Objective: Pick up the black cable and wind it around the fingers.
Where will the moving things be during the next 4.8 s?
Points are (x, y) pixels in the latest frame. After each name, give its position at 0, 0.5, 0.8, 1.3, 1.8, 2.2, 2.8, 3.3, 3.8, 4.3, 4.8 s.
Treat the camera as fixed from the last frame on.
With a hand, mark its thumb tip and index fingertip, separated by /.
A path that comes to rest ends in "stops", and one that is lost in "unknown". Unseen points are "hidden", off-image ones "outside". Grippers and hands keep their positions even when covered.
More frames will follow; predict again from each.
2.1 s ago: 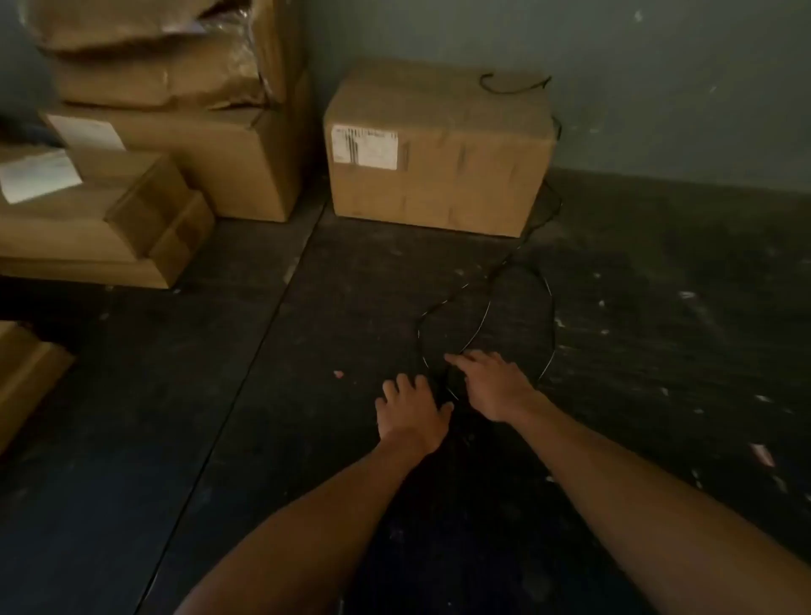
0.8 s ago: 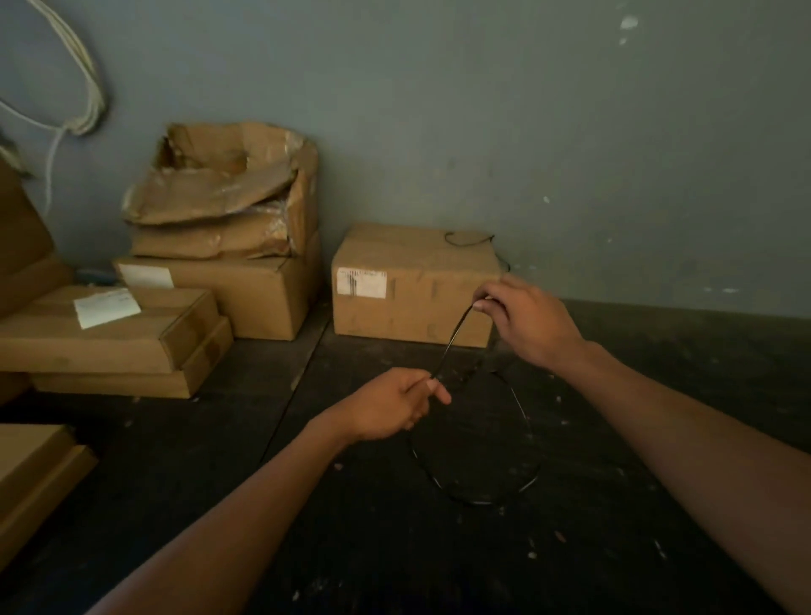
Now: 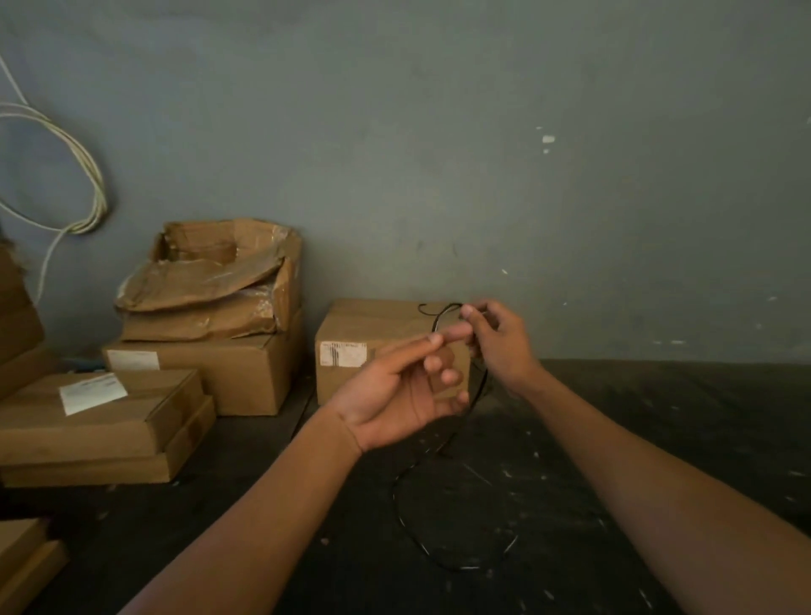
black cable: (471, 393) (423, 409) (417, 357) (435, 366) (427, 373) (403, 336) (384, 375) (422, 395) (418, 347) (389, 340) (400, 413)
left hand: (446, 340)/(476, 332) (383, 284)/(412, 276) (401, 336)/(423, 332) (437, 361)/(471, 365) (451, 349)/(496, 347) (416, 272)/(444, 251) (394, 340)/(413, 327) (438, 373)/(468, 361) (430, 314)/(465, 292) (395, 302)/(419, 285) (418, 390)/(441, 378)
right hand: (466, 309)/(460, 317) (406, 420)/(394, 422) (434, 346)/(429, 355) (455, 311)/(453, 312) (470, 329)/(460, 336) (391, 449)/(376, 451) (417, 384)/(422, 397) (455, 322)/(455, 325) (435, 402)/(432, 426) (379, 459)/(367, 467) (442, 350)/(442, 346)

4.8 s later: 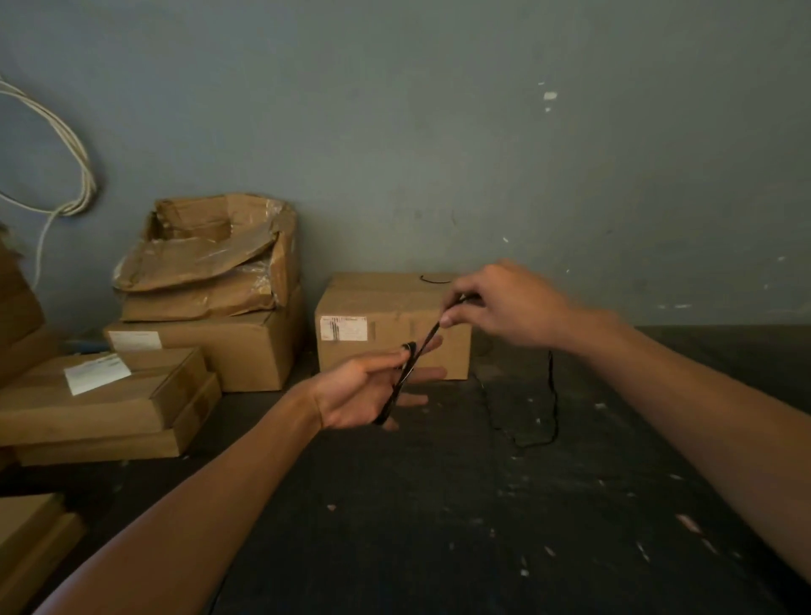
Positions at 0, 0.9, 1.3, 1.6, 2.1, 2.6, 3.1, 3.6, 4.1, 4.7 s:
black cable: (398, 383) (412, 378) (403, 321) (389, 323) (397, 388) (415, 396) (418, 350) (396, 305) (393, 352) (417, 394)
left hand: (413, 359)/(438, 346) (429, 349)/(467, 338) (415, 283)/(455, 269) (396, 280)/(425, 269) (408, 355)/(434, 349) (430, 365)/(469, 355) (433, 317)/(480, 298) (403, 269)/(436, 248) (401, 315)/(427, 302) (436, 357)/(475, 359)
right hand: (436, 317)/(437, 314) (451, 319)/(442, 328) (398, 396)/(382, 411) (370, 431)/(359, 444) (432, 345)/(439, 351) (441, 322)/(437, 326) (422, 390)/(403, 390) (374, 436)/(358, 438) (405, 373)/(416, 394) (442, 324)/(443, 318)

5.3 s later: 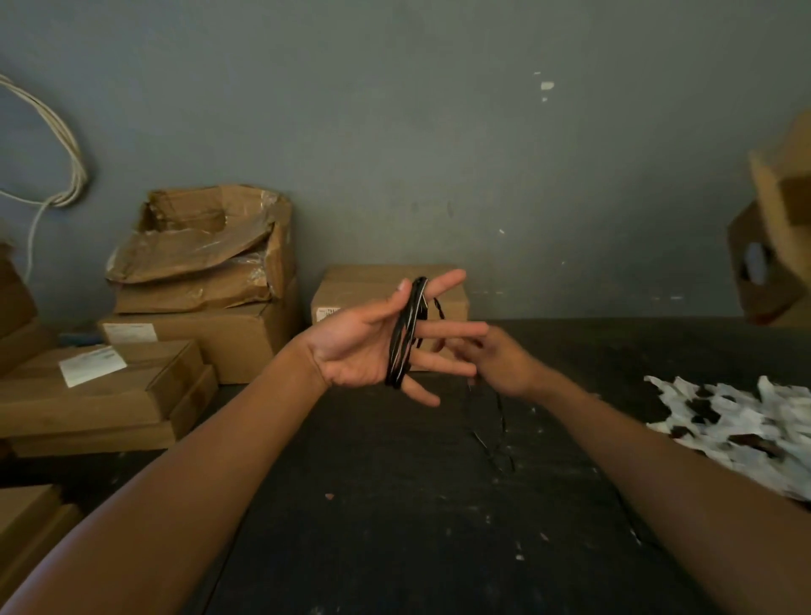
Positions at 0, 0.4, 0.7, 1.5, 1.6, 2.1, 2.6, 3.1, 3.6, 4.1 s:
black cable: (404, 334) (396, 322) (383, 329) (414, 375) (414, 373) (402, 298) (381, 299) (380, 350) (403, 371) (406, 327)
left hand: (423, 292)/(469, 283) (405, 278)/(440, 268) (382, 288)/(411, 279) (428, 340)/(464, 333) (431, 337)/(470, 330) (410, 254)/(458, 237) (380, 259)/(410, 243) (384, 312)/(411, 303) (418, 337)/(452, 329) (416, 285)/(469, 271)
right hand: (446, 335)/(434, 348) (389, 410)/(373, 416) (379, 408)/(373, 415) (446, 292)/(448, 287) (446, 290)/(452, 284) (432, 364)/(417, 367) (372, 431)/(357, 420) (414, 342)/(421, 348) (427, 302)/(436, 289) (449, 296)/(442, 308)

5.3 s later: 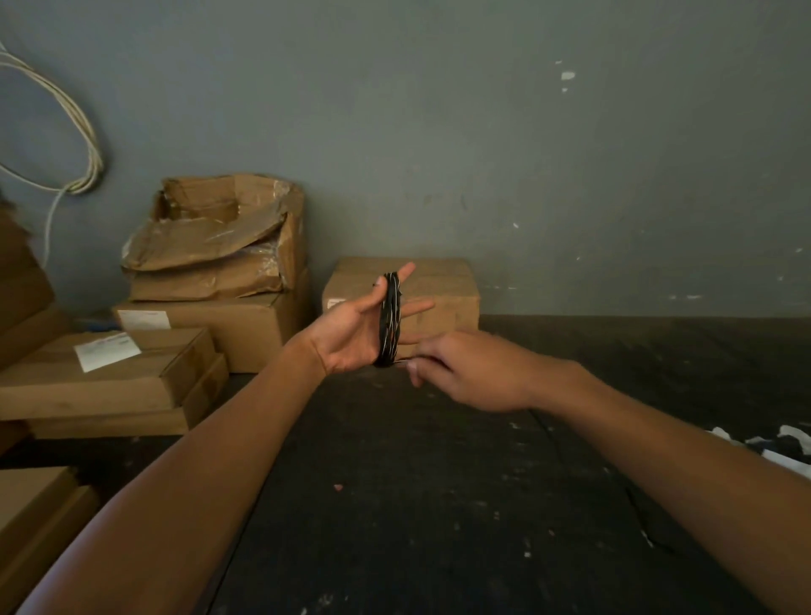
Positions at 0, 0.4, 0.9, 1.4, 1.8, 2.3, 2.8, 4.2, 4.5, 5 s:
black cable: (389, 321) (407, 353) (419, 345) (433, 322) (434, 245) (396, 263) (402, 347) (412, 278) (394, 292) (413, 315)
left hand: (390, 279)/(415, 270) (418, 318)/(447, 310) (431, 302)/(476, 296) (446, 279)/(509, 267) (442, 195)/(496, 176) (390, 219)/(420, 208) (409, 310)/(439, 302) (405, 232)/(449, 212) (374, 251)/(406, 235) (391, 281)/(420, 260)
right hand: (406, 363)/(413, 385) (432, 298)/(450, 296) (457, 263)/(457, 275) (466, 314)/(441, 307) (417, 368)/(404, 372) (397, 402)/(394, 405) (446, 323)/(444, 327) (420, 362)/(405, 356) (417, 364)/(415, 356) (428, 351)/(430, 322)

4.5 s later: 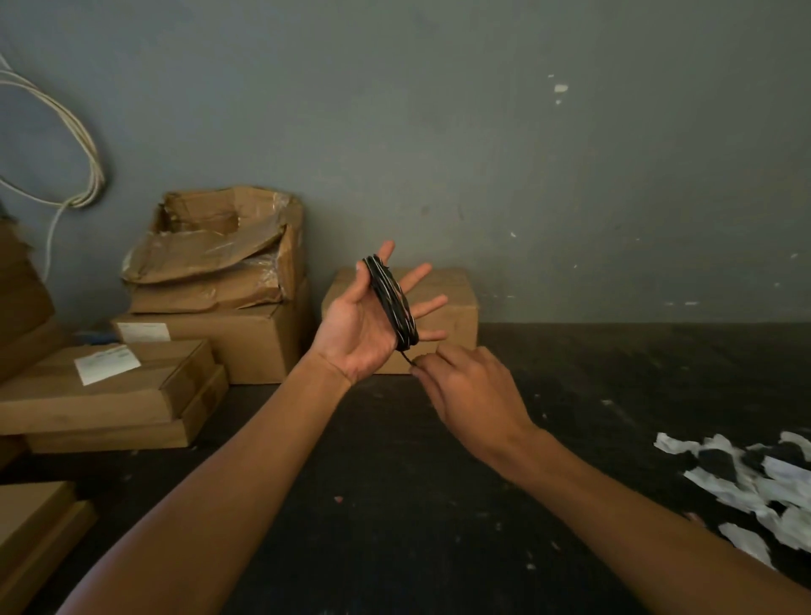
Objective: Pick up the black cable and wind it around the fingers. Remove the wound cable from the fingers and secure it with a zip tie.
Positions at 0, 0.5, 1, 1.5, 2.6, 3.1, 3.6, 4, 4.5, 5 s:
black cable: (392, 303) (411, 326) (412, 331) (425, 342) (455, 422) (466, 529) (465, 595) (447, 610) (434, 595) (451, 551)
black zip tie: hidden hidden hidden hidden hidden hidden hidden outside (498, 514) (473, 487)
left hand: (372, 263)/(403, 247) (389, 292)/(417, 271) (391, 304)/(418, 279) (405, 329)/(439, 316) (467, 454)/(473, 430) (463, 491)/(470, 473) (453, 538)/(477, 537) (448, 536)/(459, 532) (455, 524)/(460, 521) (462, 467)/(472, 484)
right hand: (416, 375)/(414, 366) (426, 362)/(428, 332) (427, 371)/(435, 356) (448, 365)/(445, 345) (472, 426)/(474, 422) (499, 501)/(488, 491) outside outside (490, 501)/(483, 497) (467, 474)/(463, 469)

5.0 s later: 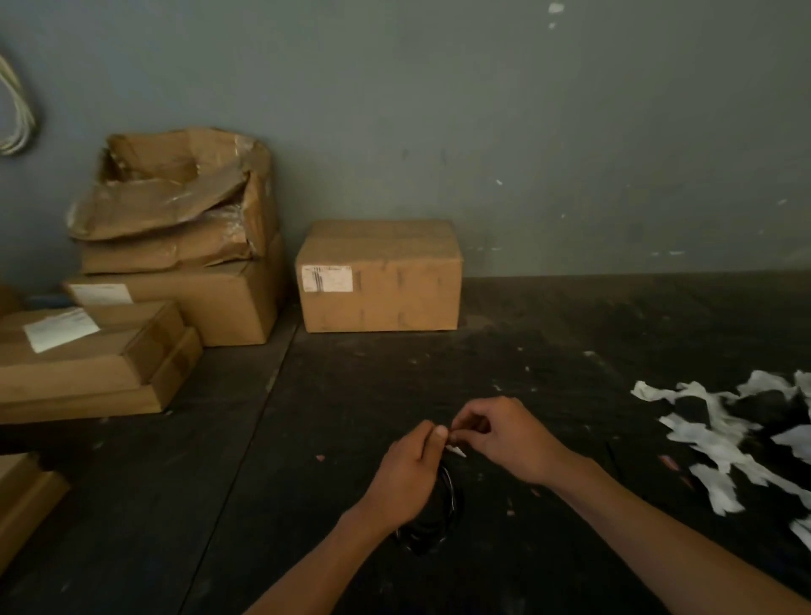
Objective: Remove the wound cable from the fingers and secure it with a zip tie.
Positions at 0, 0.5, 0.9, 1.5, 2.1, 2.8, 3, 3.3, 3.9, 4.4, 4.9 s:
black cable: (431, 510) (434, 489) (415, 447) (424, 405) (402, 400) (428, 410) (431, 409) (423, 416) (439, 430) (442, 457) (447, 477)
black zip tie: (454, 446) (441, 427) (420, 406) (442, 424) (431, 432) (432, 429) (434, 431) (430, 425) (443, 405) (446, 411) (452, 423)
left hand: (443, 427)/(453, 443) (428, 416)/(437, 433) (399, 386)/(404, 397) (420, 377)/(418, 374) (374, 346)/(379, 345) (404, 373)/(403, 374) (406, 376)/(410, 381) (408, 385)/(410, 391) (433, 391)/(434, 400) (433, 413)/(439, 422) (452, 436)/(449, 440)
right hand: (447, 433)/(443, 428) (444, 422)/(440, 423) (428, 418)/(432, 417) (435, 412)/(428, 402) (421, 424)/(418, 427) (419, 405)/(409, 405) (425, 405)/(414, 402) (428, 421)/(416, 422) (453, 407)/(446, 400) (455, 416)/(446, 405) (460, 425)/(457, 425)

